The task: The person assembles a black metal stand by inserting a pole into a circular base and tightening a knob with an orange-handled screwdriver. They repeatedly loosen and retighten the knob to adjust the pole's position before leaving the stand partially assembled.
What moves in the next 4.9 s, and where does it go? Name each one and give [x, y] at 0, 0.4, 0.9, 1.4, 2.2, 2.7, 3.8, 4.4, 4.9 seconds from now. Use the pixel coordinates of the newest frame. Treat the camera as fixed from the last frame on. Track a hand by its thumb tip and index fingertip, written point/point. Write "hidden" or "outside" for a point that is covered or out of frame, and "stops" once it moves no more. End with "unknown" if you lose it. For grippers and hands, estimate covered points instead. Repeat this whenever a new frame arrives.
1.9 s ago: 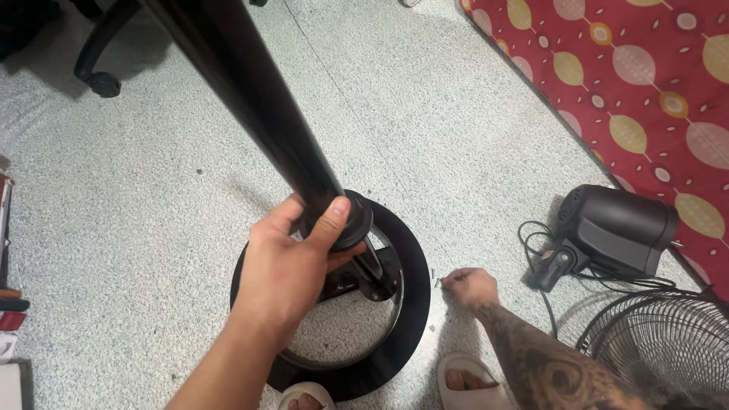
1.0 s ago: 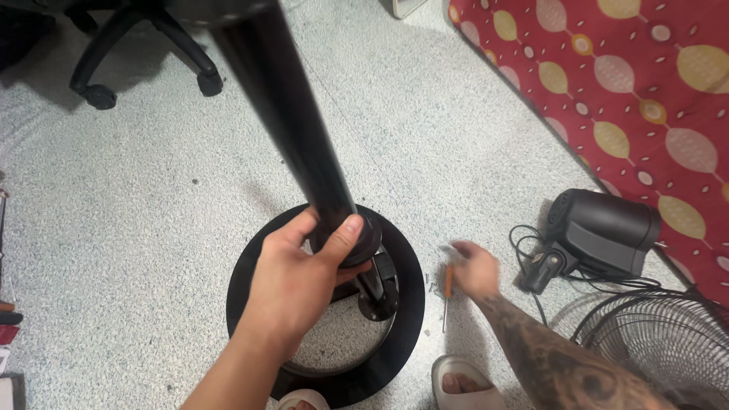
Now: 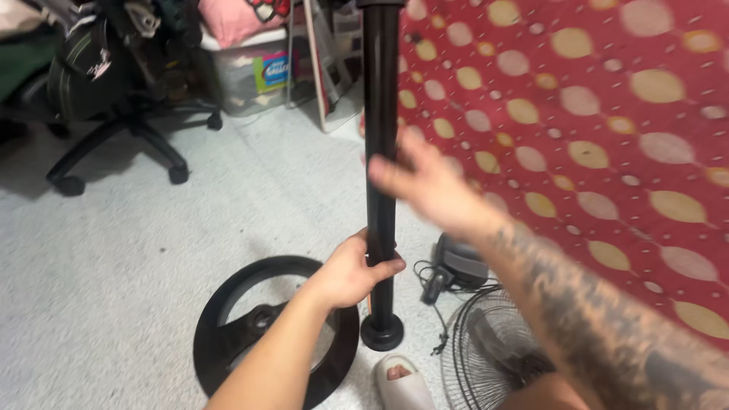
black metal stand pole: [382, 154] [414, 149] [420, 217] [411, 276] [416, 289] stops
left hand: [400, 262]/[389, 246] [453, 200]/[444, 209] [411, 238]/[400, 238] [385, 247]/[389, 251] [366, 262]/[364, 262] [312, 201]/[335, 192] [211, 287]/[309, 211] [369, 231]/[362, 211] [376, 285]/[371, 270]
right hand: [375, 166]/[369, 139] [438, 273]/[436, 247] [422, 309]/[427, 290] [417, 344]/[430, 331] [432, 291]/[436, 286] [524, 171]/[482, 180] [605, 157]/[498, 160] [507, 181]/[472, 178] [439, 259]/[438, 253]

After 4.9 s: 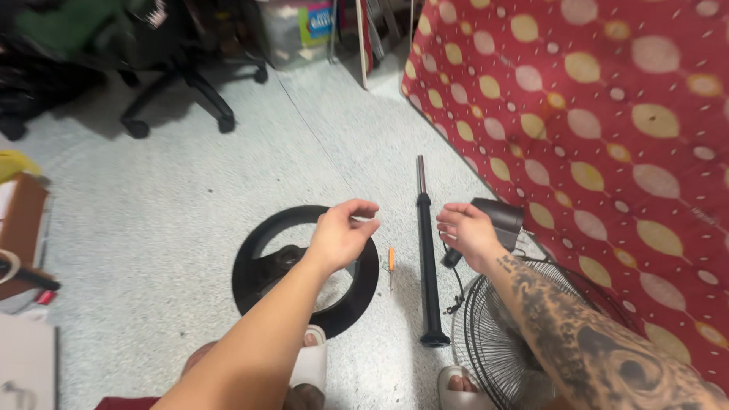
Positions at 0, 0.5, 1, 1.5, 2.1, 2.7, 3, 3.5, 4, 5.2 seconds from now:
black metal stand pole: [427, 248] [427, 248] [411, 236] [408, 166] [354, 93] [308, 77] [314, 87] [346, 85] [322, 91] [268, 126]
left hand: [374, 224]/[373, 210] [394, 247]/[391, 225] [389, 244]/[388, 223] [375, 245]/[372, 218] [355, 289]/[355, 251] [346, 269]/[343, 242] [352, 248]/[345, 218] [341, 240]/[320, 206] [332, 225]/[328, 210] [324, 192]/[316, 192]
right hand: [445, 213]/[446, 208] [414, 294]/[432, 287] [414, 299]/[425, 297] [400, 251]/[404, 240] [352, 190]/[356, 174] [318, 177]/[319, 161] [316, 189]/[316, 165] [325, 184]/[328, 153] [300, 180]/[298, 142] [388, 254]/[388, 251]

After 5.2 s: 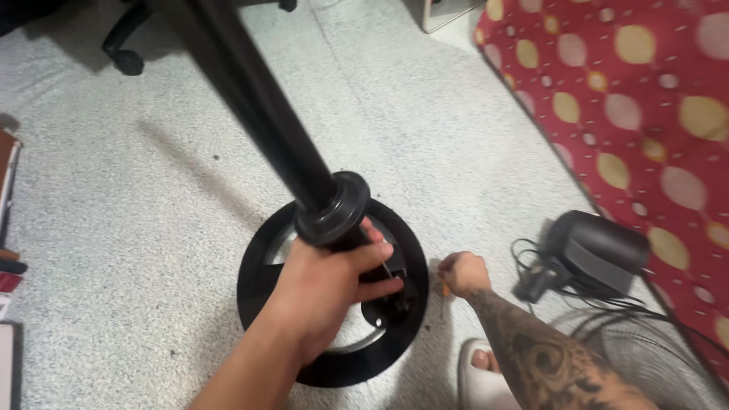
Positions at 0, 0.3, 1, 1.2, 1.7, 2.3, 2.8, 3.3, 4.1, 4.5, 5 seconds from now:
black metal stand pole: [285, 148] [246, 146] [183, 161] [159, 162] [222, 141] [246, 159] [266, 174] [299, 189] [317, 180] [324, 181] [325, 177]
small metal screw: hidden hidden [437, 273] [441, 266] [391, 221] [373, 251] [361, 259] [349, 264] [343, 266] hidden hidden
left hand: [386, 242]/[371, 239] [372, 230]/[365, 226] [325, 237]/[319, 235] [310, 233]/[301, 231] [318, 223]/[309, 209] [329, 240]/[321, 236] [324, 261]/[317, 244] [320, 268]/[318, 253] [324, 271]/[324, 252] stops
right hand: [443, 275]/[442, 269] [436, 274]/[435, 272] [443, 270]/[443, 270] [445, 263]/[447, 264] [395, 221]/[400, 222] [374, 252]/[377, 251] [364, 263]/[366, 261] [357, 266]/[353, 261] [349, 268]/[347, 263] stops

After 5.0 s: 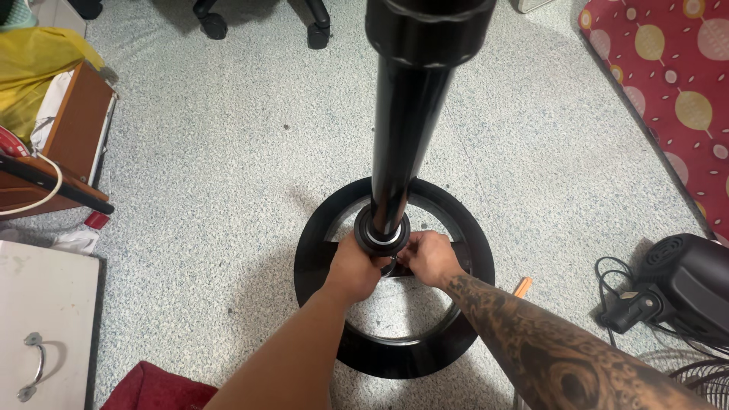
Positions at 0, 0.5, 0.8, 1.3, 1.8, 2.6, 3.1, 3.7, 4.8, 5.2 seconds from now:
black metal stand pole: [396, 159] [408, 154] [417, 147] stops
left hand: [386, 257]/[382, 238] [379, 257]/[381, 230] [349, 224]/[364, 225] [355, 208]/[370, 220] [366, 223]/[374, 222] [367, 226]/[370, 228] stops

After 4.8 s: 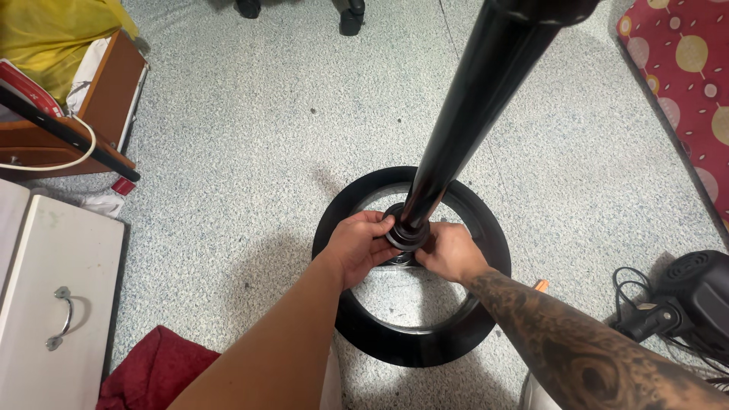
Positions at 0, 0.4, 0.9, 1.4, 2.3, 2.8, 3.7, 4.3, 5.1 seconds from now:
black metal stand pole: [449, 148] [449, 149] [446, 150] [454, 138] [467, 140] stops
left hand: [390, 217]/[393, 220] [390, 217]/[393, 219] [387, 217]/[392, 219] [387, 208]/[398, 211] [384, 211]/[401, 208] [350, 205]/[366, 215] [332, 201]/[357, 206] stops

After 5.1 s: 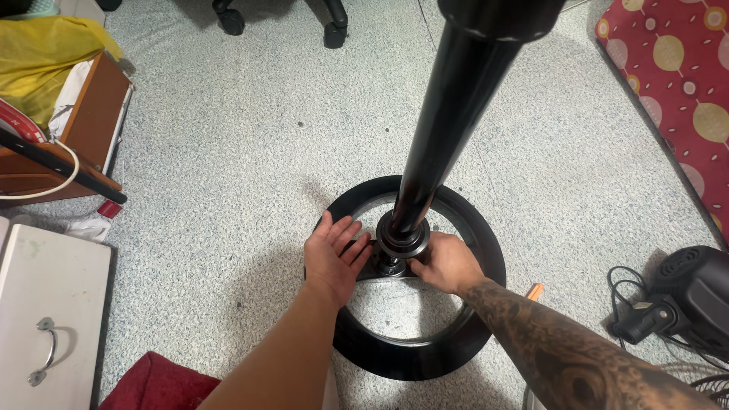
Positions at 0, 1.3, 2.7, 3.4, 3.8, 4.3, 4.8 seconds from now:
left hand: [324, 213]/[349, 217] [324, 215]/[348, 221] [324, 212]/[349, 218] [334, 237]/[351, 238] [421, 248]/[432, 258] [475, 222]/[482, 231] [487, 231]/[492, 238]
right hand: [414, 265]/[422, 256] [413, 263]/[431, 257] [415, 260]/[419, 251] [466, 229]/[461, 229] [520, 218]/[492, 221] [559, 235]/[530, 237] [517, 295]/[512, 291]

